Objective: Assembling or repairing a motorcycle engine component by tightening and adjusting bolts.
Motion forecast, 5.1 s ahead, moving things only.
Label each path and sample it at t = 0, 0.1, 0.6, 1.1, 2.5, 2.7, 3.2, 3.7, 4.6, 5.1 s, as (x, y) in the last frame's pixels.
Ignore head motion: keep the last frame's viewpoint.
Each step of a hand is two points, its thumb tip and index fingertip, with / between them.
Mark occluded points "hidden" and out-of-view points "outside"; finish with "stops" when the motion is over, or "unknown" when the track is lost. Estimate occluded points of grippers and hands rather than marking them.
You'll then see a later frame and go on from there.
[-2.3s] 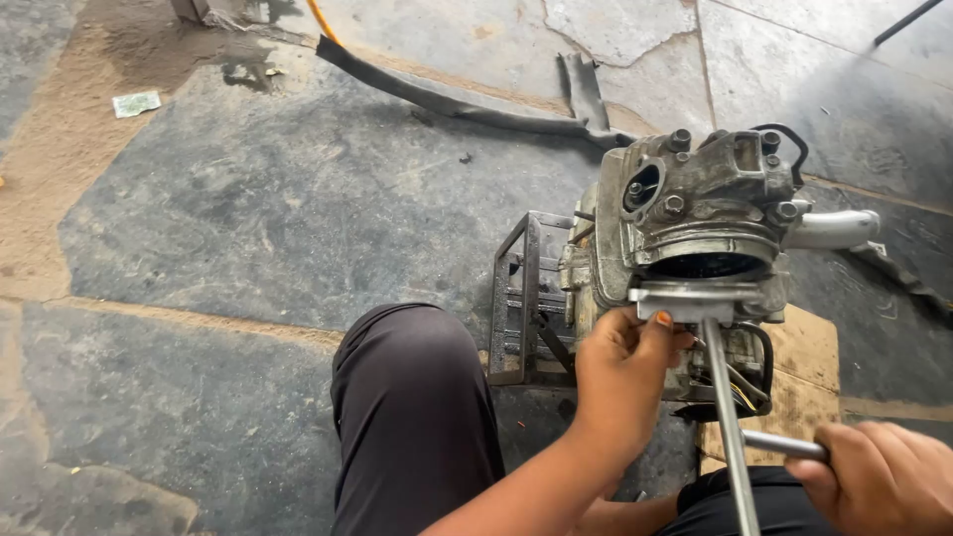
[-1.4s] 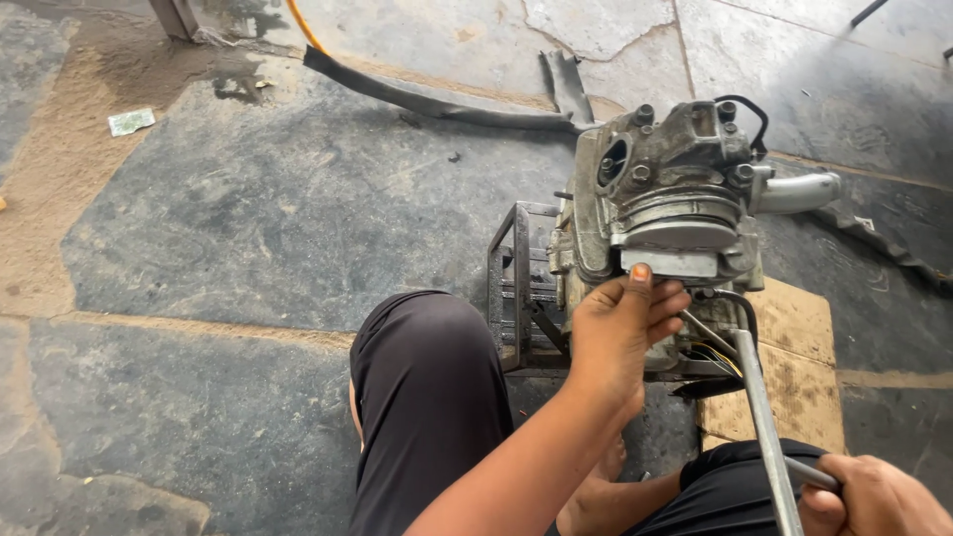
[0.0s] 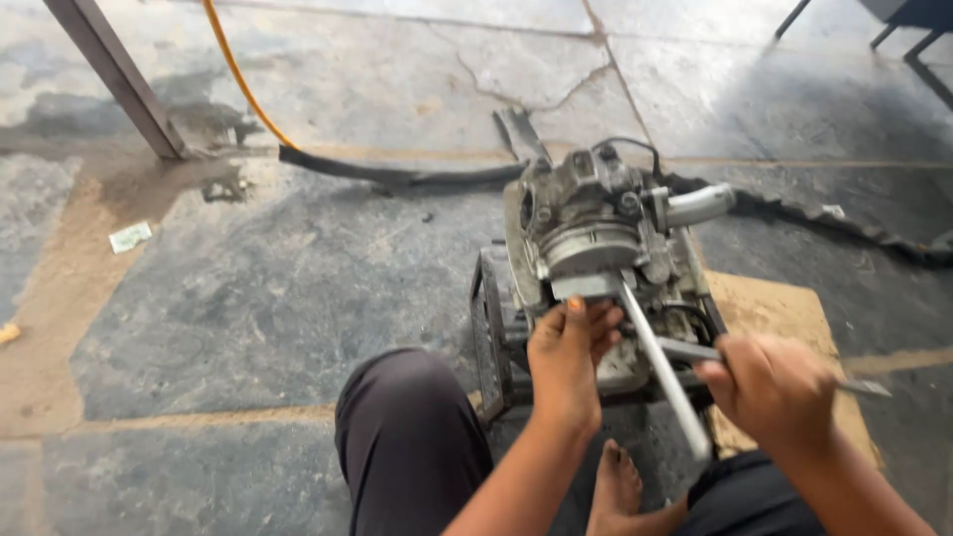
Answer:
steel T-handle socket wrench: (660, 351) (694, 400) (680, 342) (631, 332) (617, 382) (639, 392) (678, 405) (633, 404) (672, 397) (603, 374)
left hand: (582, 304)/(603, 314) (585, 302)/(606, 307) (540, 299)/(599, 293) (505, 310)/(599, 288) (549, 345)/(574, 358) (550, 345)/(574, 357) (620, 263)/(603, 209) (605, 271)/(582, 214) (592, 275)/(578, 215) (589, 243)/(579, 210)
right hand: (709, 359)/(737, 358) (717, 388)/(743, 377) (711, 359)/(739, 361) (674, 338)/(709, 328) (619, 396)/(609, 401) (626, 397)/(617, 404) (664, 427)/(646, 415) (629, 405)/(615, 409) (667, 428)/(644, 425) (604, 381)/(598, 386)

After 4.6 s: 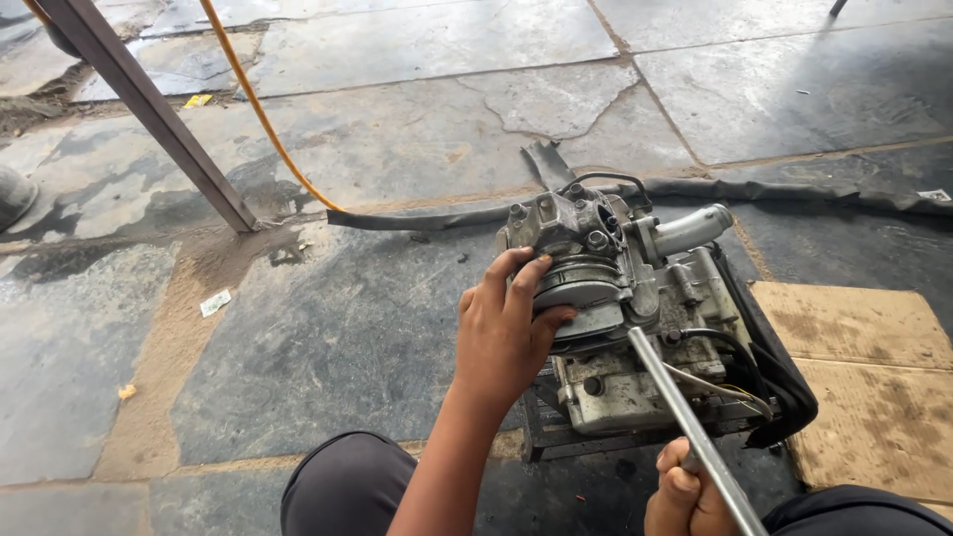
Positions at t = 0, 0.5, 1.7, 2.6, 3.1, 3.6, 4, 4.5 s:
steel T-handle socket wrench: (692, 432) (615, 410) (626, 410) (672, 440) (649, 431) (666, 423) (656, 427) (646, 364)
left hand: (571, 314)/(541, 258) (531, 294)/(538, 255) (556, 321)/(545, 255) (562, 326)/(553, 258) (561, 291)/(540, 228) (563, 291)/(522, 215) (581, 313)/(529, 216) (574, 304)/(526, 231)
right hand: (686, 469)/(668, 464) (613, 419)/(613, 424) (622, 417)/(632, 415) (640, 446)/(642, 449) (623, 421)/(628, 418) (629, 406)/(626, 415) (634, 418)/(639, 422) (653, 401)/(651, 395)

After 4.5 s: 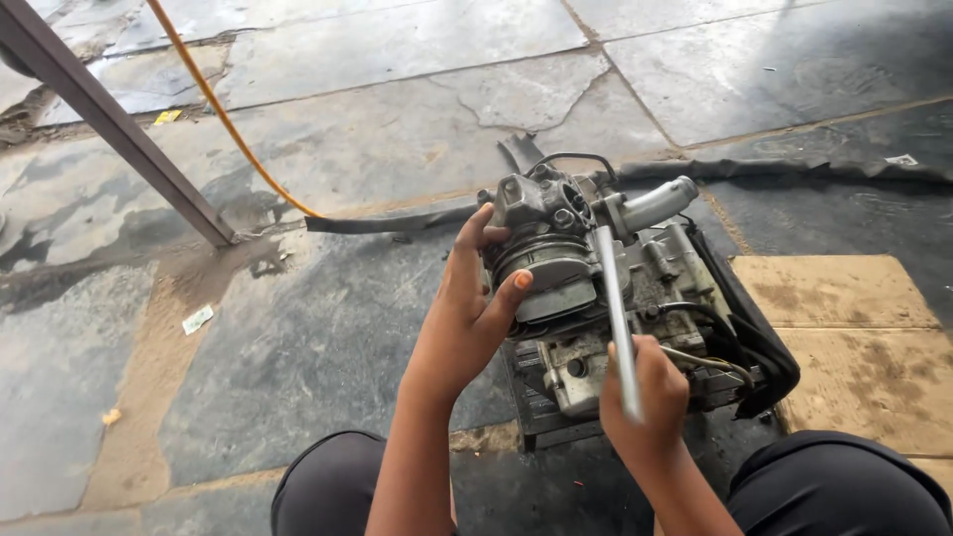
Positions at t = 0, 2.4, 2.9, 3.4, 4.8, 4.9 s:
steel T-handle socket wrench: (619, 328) outside hidden hidden hidden hidden
right hand: (624, 362)/(624, 357) outside (798, 505)/(797, 524) (793, 279)/(796, 255) unknown

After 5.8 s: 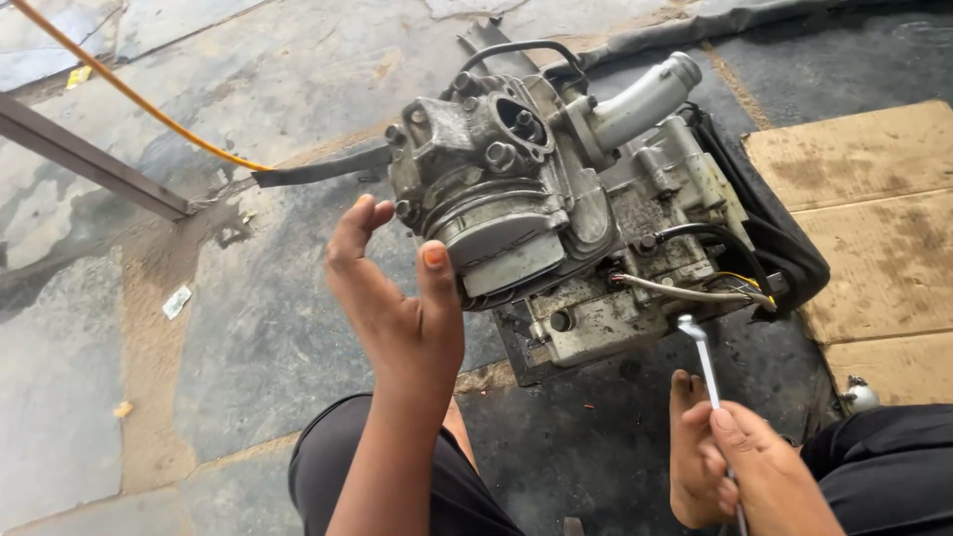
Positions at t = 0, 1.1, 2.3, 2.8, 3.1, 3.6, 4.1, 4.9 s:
offset ring spanner: (716, 409) (709, 371) (673, 273) (661, 285) outside (708, 405) (709, 343) (662, 291)
left hand: (436, 247)/(363, 203) (520, 158)/(414, 52) (682, 188)/(595, 190) (681, 192)/(606, 172) (688, 133)/(632, 143) (676, 79)/(628, 83) (677, 89)/(614, 103) (711, 138)/(630, 146)
right hand: (723, 411)/(689, 432) (721, 400)/(716, 393) (691, 321)/(679, 252) (659, 320)/(670, 267) (839, 321)/(843, 283) (699, 424)/(660, 395) (696, 327)/(692, 273) (647, 304)/(650, 222)

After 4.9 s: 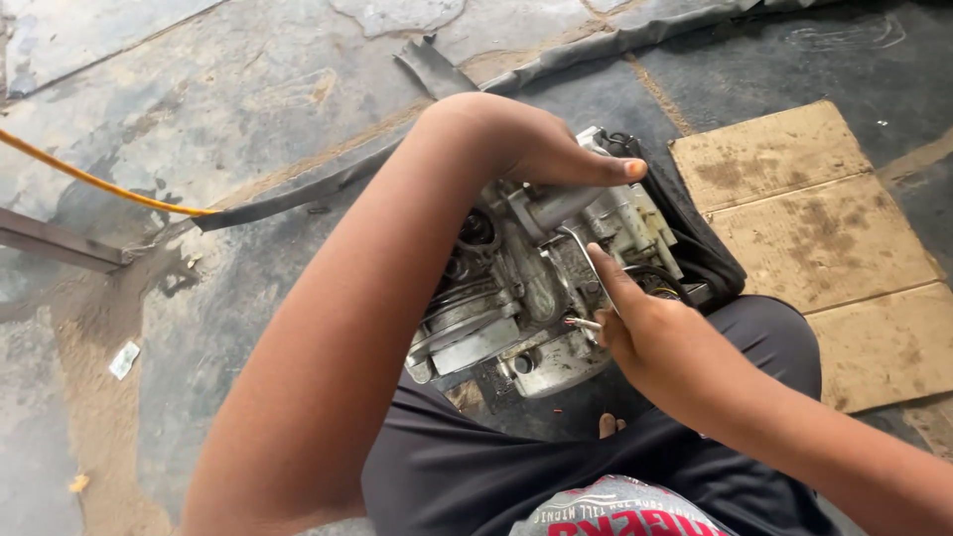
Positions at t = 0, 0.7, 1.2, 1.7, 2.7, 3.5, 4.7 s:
offset ring spanner: (616, 305) (633, 301) (639, 278) (644, 277) (623, 285) (620, 293) (676, 282)
left hand: (645, 176)/(575, 169) (618, 191)/(561, 192) (615, 193)/(557, 188) (559, 240)/(554, 197) (617, 206)/(551, 187) (614, 194)/(556, 177) (616, 195)/(562, 178)
right hand: (605, 322)/(600, 246) (610, 304)/(629, 307) (640, 284)/(648, 268) (657, 306)/(641, 243) (635, 339)/(622, 278) (609, 284)/(593, 274) (668, 297)/(676, 262)

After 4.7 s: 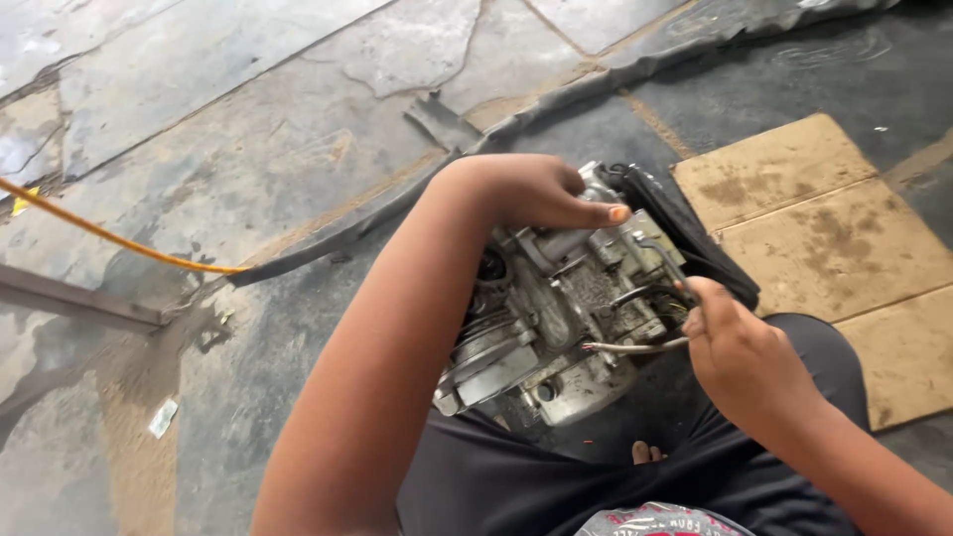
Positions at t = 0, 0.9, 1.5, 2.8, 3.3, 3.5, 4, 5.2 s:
offset ring spanner: (692, 301) (647, 300) (654, 313) (644, 313) (647, 268) (681, 252) (688, 314) (662, 262)
left hand: (626, 221)/(572, 209) (632, 227)/(560, 219) (629, 233)/(561, 209) (628, 240)/(562, 213) (627, 239)/(568, 211) (627, 240)/(567, 217) (631, 216)/(571, 213) (634, 192)/(589, 178)
right hand: (686, 316)/(690, 281) (652, 313)/(658, 297) (652, 335)/(669, 323) (647, 321)/(672, 322) (645, 278)/(660, 278) (659, 246)/(689, 251) (651, 294)/(644, 263) (640, 273)/(657, 271)

